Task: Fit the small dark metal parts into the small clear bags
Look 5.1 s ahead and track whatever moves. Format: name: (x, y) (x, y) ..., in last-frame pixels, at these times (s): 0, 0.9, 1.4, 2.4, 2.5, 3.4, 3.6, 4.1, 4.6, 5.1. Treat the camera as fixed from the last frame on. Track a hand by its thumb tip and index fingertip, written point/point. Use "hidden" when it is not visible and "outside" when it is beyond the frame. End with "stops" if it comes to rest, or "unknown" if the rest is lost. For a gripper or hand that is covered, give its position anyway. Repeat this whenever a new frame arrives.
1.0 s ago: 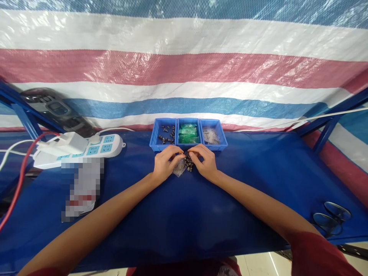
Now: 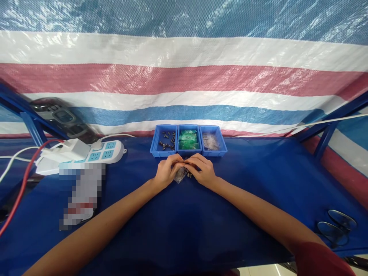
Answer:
right hand: (187, 166)/(184, 163) (191, 160)/(188, 161) (191, 160)/(189, 164) (189, 165)/(185, 160) (188, 166)/(185, 161) (190, 161)/(187, 163) (191, 159)/(188, 161) (188, 162)/(185, 159) (190, 160)/(188, 161) (191, 160)/(189, 164)

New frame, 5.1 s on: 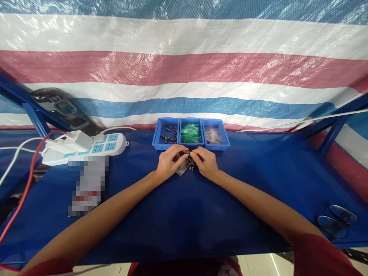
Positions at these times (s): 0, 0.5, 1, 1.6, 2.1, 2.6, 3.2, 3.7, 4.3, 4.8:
small dark metal part: (189, 153) (189, 153) (187, 154) (189, 152) (189, 153) (188, 151) (189, 151) (185, 150) (168, 130) hidden
left hand: (187, 156)/(188, 151) (186, 155)/(188, 152) (185, 156)/(186, 157) (184, 154)/(186, 152) (186, 156)/(187, 152) (183, 154)/(186, 150) (184, 155)/(188, 150) (183, 152)/(184, 147) (167, 129)/(166, 128) (165, 129)/(162, 133)

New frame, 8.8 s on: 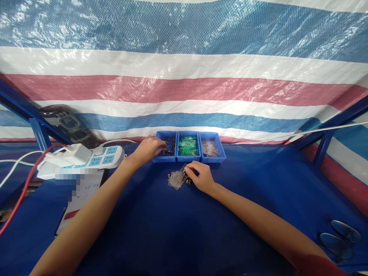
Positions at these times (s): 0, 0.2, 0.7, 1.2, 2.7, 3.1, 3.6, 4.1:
left hand: (163, 147)/(166, 149) (162, 145)/(165, 146) (162, 148)/(164, 149) (162, 148)/(164, 149) (170, 142)/(170, 143) (180, 166)/(182, 165) stops
right hand: (187, 168)/(186, 173) (187, 168)/(186, 173) (187, 168)/(186, 173) (187, 168)/(185, 173) (193, 163)/(190, 167) (193, 161)/(191, 166) (185, 170)/(182, 170) (184, 170)/(181, 172)

